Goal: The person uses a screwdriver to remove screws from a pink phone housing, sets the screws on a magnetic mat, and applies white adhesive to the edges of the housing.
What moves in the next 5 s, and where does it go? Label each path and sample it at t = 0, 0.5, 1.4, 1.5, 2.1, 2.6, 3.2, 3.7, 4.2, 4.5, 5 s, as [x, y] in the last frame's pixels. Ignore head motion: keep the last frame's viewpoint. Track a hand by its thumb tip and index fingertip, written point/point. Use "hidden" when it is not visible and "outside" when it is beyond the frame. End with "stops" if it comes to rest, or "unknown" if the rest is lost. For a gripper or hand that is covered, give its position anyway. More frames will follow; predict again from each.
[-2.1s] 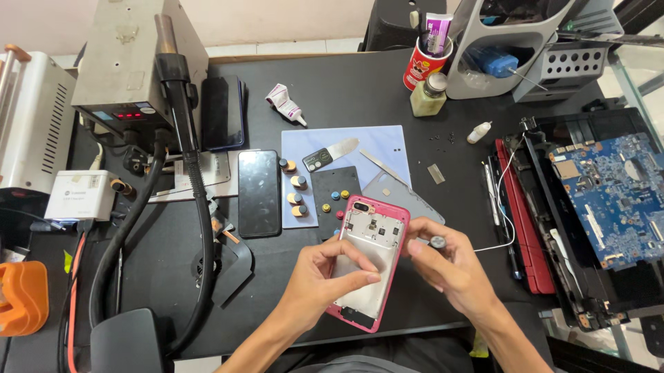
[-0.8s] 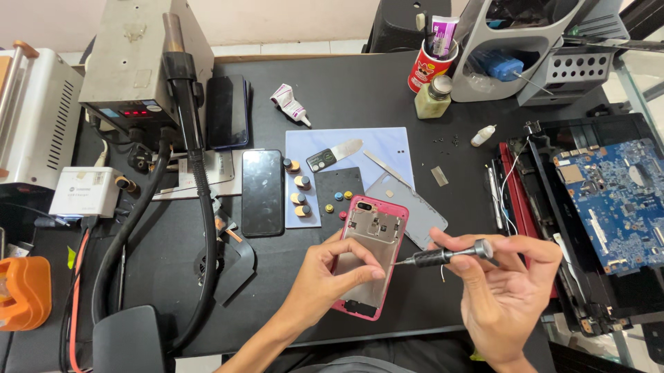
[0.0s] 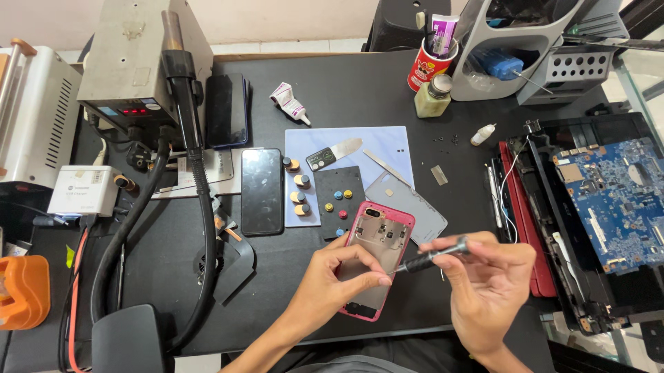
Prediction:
pink phone housing: [375, 260] [377, 266] [375, 269] [375, 269] [376, 271] [324, 216] [367, 230] [426, 220] [406, 226] [432, 211] [443, 209]
precision screwdriver: [430, 257] [415, 212] [396, 206] [398, 207] [400, 206] [459, 212] [441, 210] [441, 210] [441, 210] hidden hidden
black magnetic plate with colored pegs: [339, 198] [339, 198] [339, 198] [339, 198] [339, 198] [339, 198] [339, 198] [339, 198] [339, 198] [343, 204] [350, 185]
left hand: [385, 282]/[379, 279] [373, 264]/[356, 202] [376, 267]/[359, 204] [377, 267]/[359, 205] [376, 269]/[362, 207] [320, 215]/[283, 159] [293, 204]/[310, 178] [331, 229]/[307, 179] [329, 220]/[319, 175] [330, 244]/[347, 202] [320, 225]/[348, 182]
right hand: [442, 256]/[477, 246] [433, 219]/[454, 210] [399, 215]/[420, 202] [398, 214]/[424, 203] [406, 207]/[421, 202] [448, 194]/[457, 187] [375, 264]/[358, 246] [429, 254]/[415, 231] [411, 262]/[398, 240] [434, 245]/[423, 222] [443, 243]/[432, 219]

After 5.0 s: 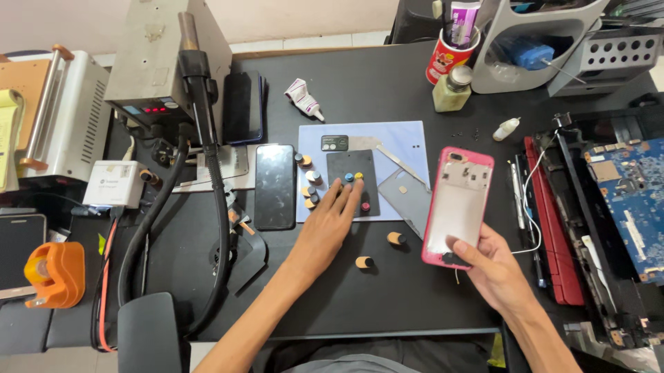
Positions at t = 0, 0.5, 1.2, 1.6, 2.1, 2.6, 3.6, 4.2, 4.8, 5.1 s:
pink phone housing: [458, 208] [456, 212] [465, 206] [467, 206] [468, 205] [465, 207] [463, 209] [456, 211] [459, 207] [429, 226]
black magnetic plate with colored pegs: [353, 183] [361, 153] stops
flat metal pry blade: [351, 143] [359, 116] stops
small tan and black clamp: [364, 263] [364, 263] [374, 267] [379, 270] [391, 256] hidden hidden hidden hidden [314, 135]
small tan and black clamp: [395, 238] [395, 238] [395, 238] [395, 238] [395, 238] [405, 225] [412, 238] [412, 246] [344, 171] [316, 140]
left hand: [331, 222]/[357, 180] [348, 190]/[365, 145] [358, 274]/[377, 250] [371, 269]/[378, 253] [385, 263]/[393, 246] [387, 255]/[409, 238] [400, 258]/[417, 233] [407, 268]/[412, 246] [363, 209]/[367, 194] [318, 148]/[319, 136]
right hand: [457, 243]/[446, 218] [455, 248]/[443, 222] [464, 240]/[454, 215] [466, 238]/[456, 213] [466, 238]/[456, 214] [464, 240]/[455, 215] [463, 242]/[454, 218] [458, 242]/[449, 220] [460, 238]/[452, 216] [433, 257]/[424, 234]

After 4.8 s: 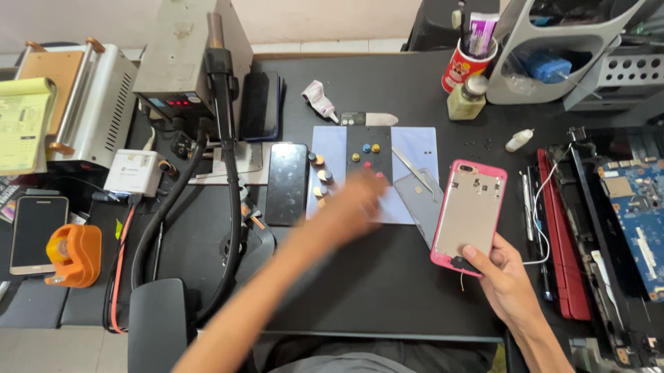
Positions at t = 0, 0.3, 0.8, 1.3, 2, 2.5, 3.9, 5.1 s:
pink phone housing: [469, 218] [437, 235] [401, 254] [395, 252] [373, 243] [377, 241] [365, 242] [365, 242]
small tan and black clamp: [357, 175] [332, 144] [330, 147] stops
white and purple glue tube: [320, 100] [320, 100] [320, 100] [320, 100] [320, 100] [320, 100] [310, 100] [368, 257]
small white glue cap: [335, 118] hidden hidden hidden hidden hidden hidden [375, 225]
left hand: [373, 214]/[378, 199] [333, 151]/[334, 140] [337, 150]/[333, 134] [349, 149]/[341, 127] [354, 248]/[353, 238] [360, 253]/[360, 241] [341, 245]/[342, 231] [363, 258]/[361, 253]
right hand: [468, 250]/[461, 227] [440, 267]/[431, 243] [407, 287]/[399, 258] [401, 285]/[391, 258] [373, 267]/[369, 253] [378, 271]/[394, 244] [310, 112]/[320, 80] [379, 268]/[380, 251]

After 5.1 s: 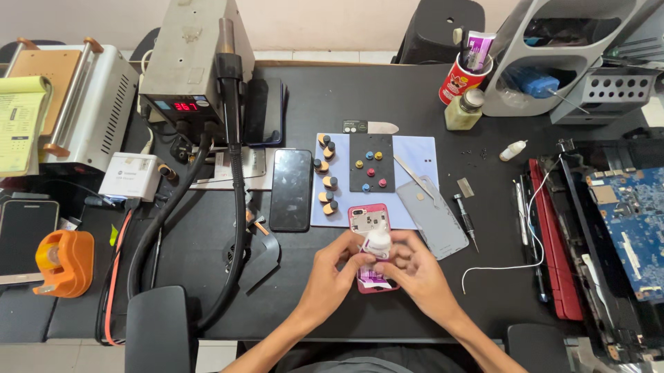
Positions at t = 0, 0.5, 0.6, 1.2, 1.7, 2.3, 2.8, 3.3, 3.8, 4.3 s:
white and purple glue tube: [375, 257] [379, 264] [381, 266] [379, 262] [376, 256] [381, 276] [377, 261] [374, 261] [360, 243] [368, 244]
small white glue cap: [382, 225] [391, 242] [395, 244] [386, 229] [388, 232] [388, 297] [389, 227] [379, 221] [358, 211] [367, 223]
left hand: [368, 258]/[366, 253] [372, 265]/[372, 261] [375, 266]/[373, 262] [375, 268]/[373, 274] [366, 258]/[360, 261] [369, 267]/[373, 270] [369, 264]/[375, 259] [371, 260]/[378, 255] [357, 247]/[367, 262] [367, 258]/[384, 253]
right hand: [382, 268]/[382, 251] [375, 269]/[370, 259] [378, 269]/[373, 260] [391, 265]/[381, 257] [374, 278]/[366, 270] [383, 272]/[375, 268] [379, 270]/[372, 258] [377, 268]/[377, 240] [380, 281]/[368, 270] [381, 266]/[377, 256]

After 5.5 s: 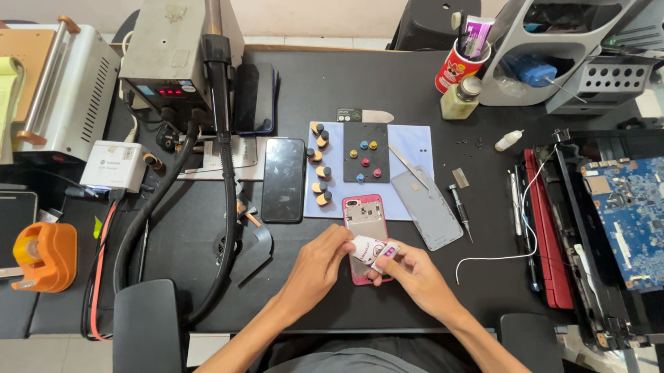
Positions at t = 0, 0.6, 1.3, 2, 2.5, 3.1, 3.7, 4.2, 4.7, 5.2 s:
pink phone housing: [366, 236] [366, 236] [366, 236] [369, 246] [359, 263] [353, 268] [357, 280] [363, 285] stops
white and purple glue tube: [372, 252] [372, 249] [403, 226] [396, 230] [410, 223] [395, 218] [386, 221] stops
small white glue cap: [348, 245] [331, 236] [315, 228] [306, 221] stops
left hand: [350, 245]/[348, 241] [341, 237]/[345, 259] [323, 231]/[309, 224] [355, 242]/[347, 218] [367, 257]/[363, 222] [366, 261]/[360, 234] [372, 273]/[365, 248] [377, 277]/[371, 251] [379, 279]/[373, 253] [381, 280]/[374, 256]
right hand: [379, 259]/[368, 258] [395, 261]/[373, 237] [405, 238]/[399, 220] [401, 236]/[387, 227] [414, 232]/[408, 214] [383, 223]/[400, 210] [353, 210]/[393, 227] [356, 204]/[392, 228] [360, 203]/[393, 229] [364, 201]/[394, 228]

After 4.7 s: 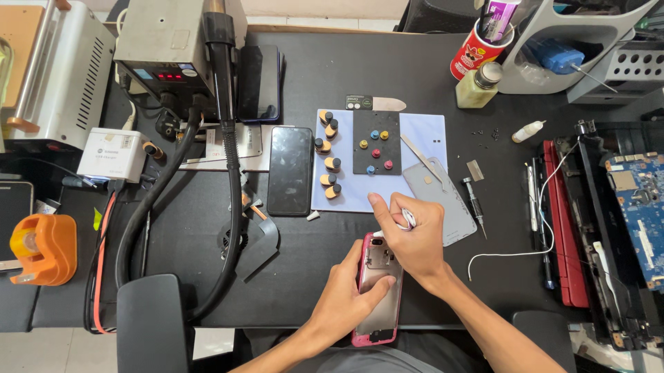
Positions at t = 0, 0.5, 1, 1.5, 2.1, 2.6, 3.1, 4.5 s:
white and purple glue tube: [405, 221] [404, 222] [408, 221] [410, 221] [413, 221] [415, 221] [419, 218] [428, 215]
right hand: [373, 199]/[407, 227] [377, 198]/[408, 226] [382, 196]/[409, 227] [386, 195]/[412, 226] [390, 193]/[415, 225] [393, 192]/[417, 225] [396, 190]/[420, 222] [405, 187]/[428, 219]

